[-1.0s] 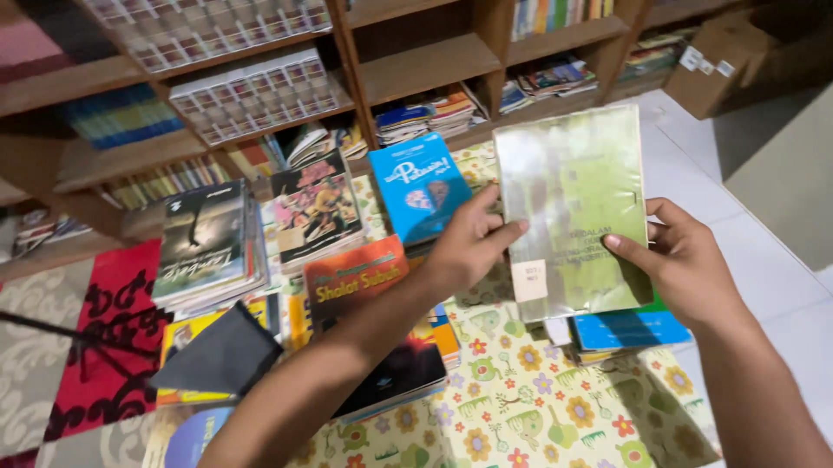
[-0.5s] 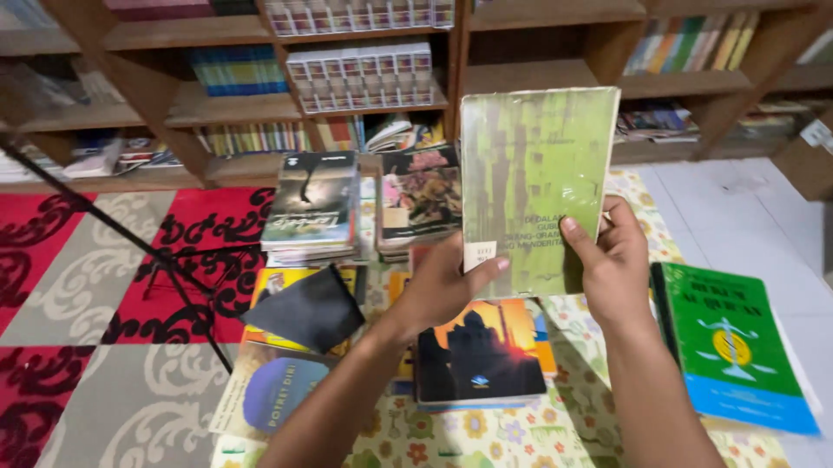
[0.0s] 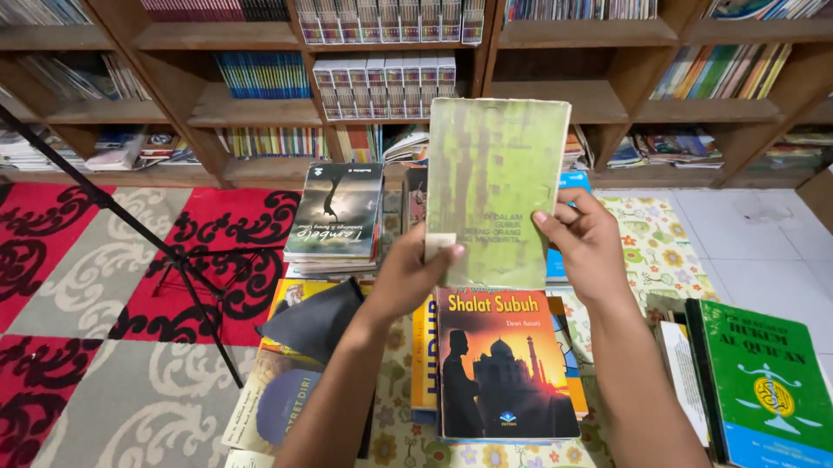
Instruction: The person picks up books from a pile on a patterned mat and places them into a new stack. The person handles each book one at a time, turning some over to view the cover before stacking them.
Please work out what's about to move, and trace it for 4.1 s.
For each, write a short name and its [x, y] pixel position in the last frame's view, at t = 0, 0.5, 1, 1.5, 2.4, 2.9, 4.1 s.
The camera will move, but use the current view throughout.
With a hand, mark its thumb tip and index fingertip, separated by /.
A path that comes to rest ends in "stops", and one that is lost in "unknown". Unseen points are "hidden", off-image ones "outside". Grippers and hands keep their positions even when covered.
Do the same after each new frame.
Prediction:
olive-green book with white label: [495, 192] [458, 176] [516, 142] [473, 201] [448, 206] [441, 204] [439, 205]
left hand: [455, 245]/[451, 250] [422, 222]/[423, 215] [410, 231]/[400, 217] [417, 234]/[409, 212] [427, 238]/[406, 201] [421, 236]/[397, 204] [404, 217]/[394, 208]
right hand: [542, 216]/[544, 201] [509, 219]/[506, 206] [554, 194]/[553, 183] [514, 216]/[511, 209] [503, 219]/[494, 217] [501, 211]/[484, 217] [504, 201]/[477, 206]

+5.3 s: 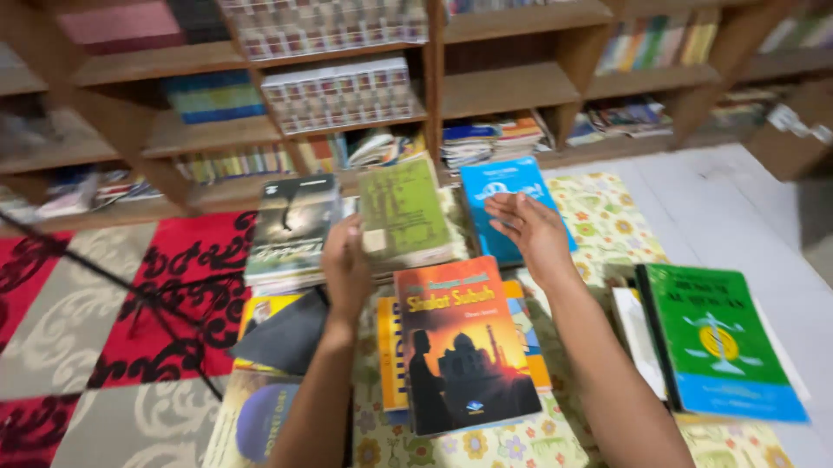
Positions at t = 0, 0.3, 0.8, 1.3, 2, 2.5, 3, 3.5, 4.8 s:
green and blue Hukum Al Qur'an book: [718, 341] [718, 341] [718, 341] [711, 347] [715, 318] [687, 241] [607, 266] [498, 277] [467, 362]
left hand: [351, 231]/[366, 220] [428, 235]/[417, 278] [666, 326]/[656, 322] [692, 340]/[665, 322] [730, 284]/[706, 258] [694, 277]/[683, 251] [597, 312]/[591, 283] [422, 309]/[429, 304] [474, 246]/[463, 230]
right hand: [521, 196]/[499, 197] [637, 258]/[637, 256] [809, 346]/[810, 334] [771, 354]/[782, 336] [764, 330]/[791, 319] [768, 311]/[772, 302] [658, 308]/[665, 287] [548, 292]/[545, 277] [589, 239]/[588, 238]

